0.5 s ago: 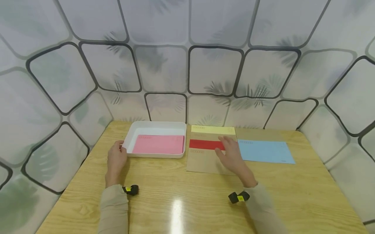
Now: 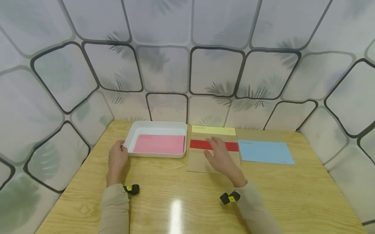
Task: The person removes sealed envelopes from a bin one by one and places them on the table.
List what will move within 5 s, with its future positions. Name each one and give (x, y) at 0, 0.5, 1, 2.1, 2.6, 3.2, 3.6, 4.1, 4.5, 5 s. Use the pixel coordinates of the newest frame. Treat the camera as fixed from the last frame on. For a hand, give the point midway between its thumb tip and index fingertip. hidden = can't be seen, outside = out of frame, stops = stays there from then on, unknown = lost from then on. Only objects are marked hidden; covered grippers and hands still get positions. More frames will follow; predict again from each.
right hand: (205, 145) (194, 146) (179, 147) (166, 138) (167, 141) (167, 142) (167, 142) (168, 134) (169, 137) (176, 144)

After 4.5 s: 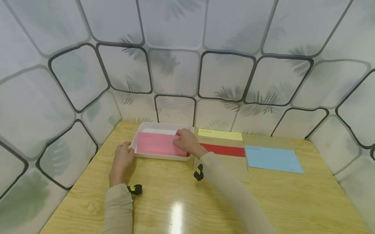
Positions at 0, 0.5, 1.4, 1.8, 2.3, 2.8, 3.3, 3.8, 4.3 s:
pink envelope: (162, 144) (161, 145) (174, 142) (182, 141) (188, 144) (195, 144) (205, 144) (216, 148) (227, 148)
right hand: (176, 139) (183, 146) (192, 130) (200, 129) (207, 136) (215, 137) (226, 137) (240, 141) (251, 143)

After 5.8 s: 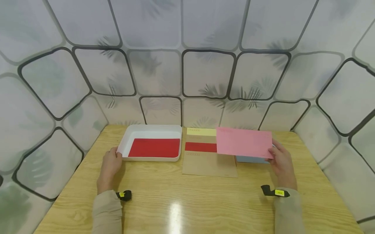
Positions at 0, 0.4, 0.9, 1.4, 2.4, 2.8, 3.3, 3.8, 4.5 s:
pink envelope: (244, 143) (252, 141) (259, 144) (265, 145) (269, 154) (265, 161) stops
right hand: (268, 141) (276, 142) (283, 147) (288, 150) (294, 156) (291, 159) (291, 161) (291, 161) (294, 161)

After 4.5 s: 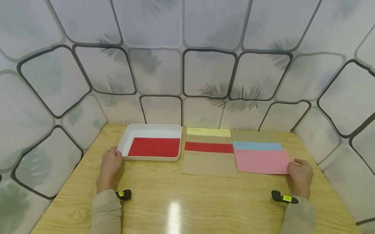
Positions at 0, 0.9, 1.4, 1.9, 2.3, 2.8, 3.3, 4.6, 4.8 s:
right hand: (294, 162) (296, 161) (295, 160) (290, 156) (279, 149) (265, 143) (243, 141) (206, 150) (203, 151)

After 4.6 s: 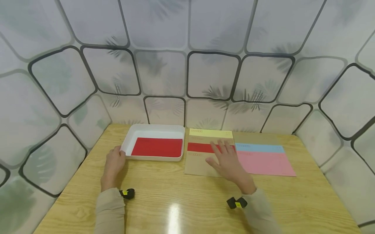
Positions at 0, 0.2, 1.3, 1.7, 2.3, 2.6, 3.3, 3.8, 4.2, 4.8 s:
left hand: (122, 148) (121, 148) (121, 146) (126, 142) (132, 145) (133, 147) stops
right hand: (209, 151) (206, 151) (182, 150) (171, 147) (163, 144) (164, 145) (165, 147) (165, 146) stops

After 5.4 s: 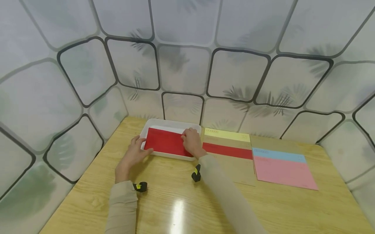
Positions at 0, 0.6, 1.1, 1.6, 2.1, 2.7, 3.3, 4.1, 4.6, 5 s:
red envelope: (171, 142) (170, 141) (171, 140) (170, 143) (170, 142) (170, 142) (182, 140) (191, 143) (198, 144) (203, 142)
right hand: (183, 137) (183, 135) (183, 132) (184, 137) (186, 140) (186, 142) (198, 131) (208, 138) (216, 140) (222, 139)

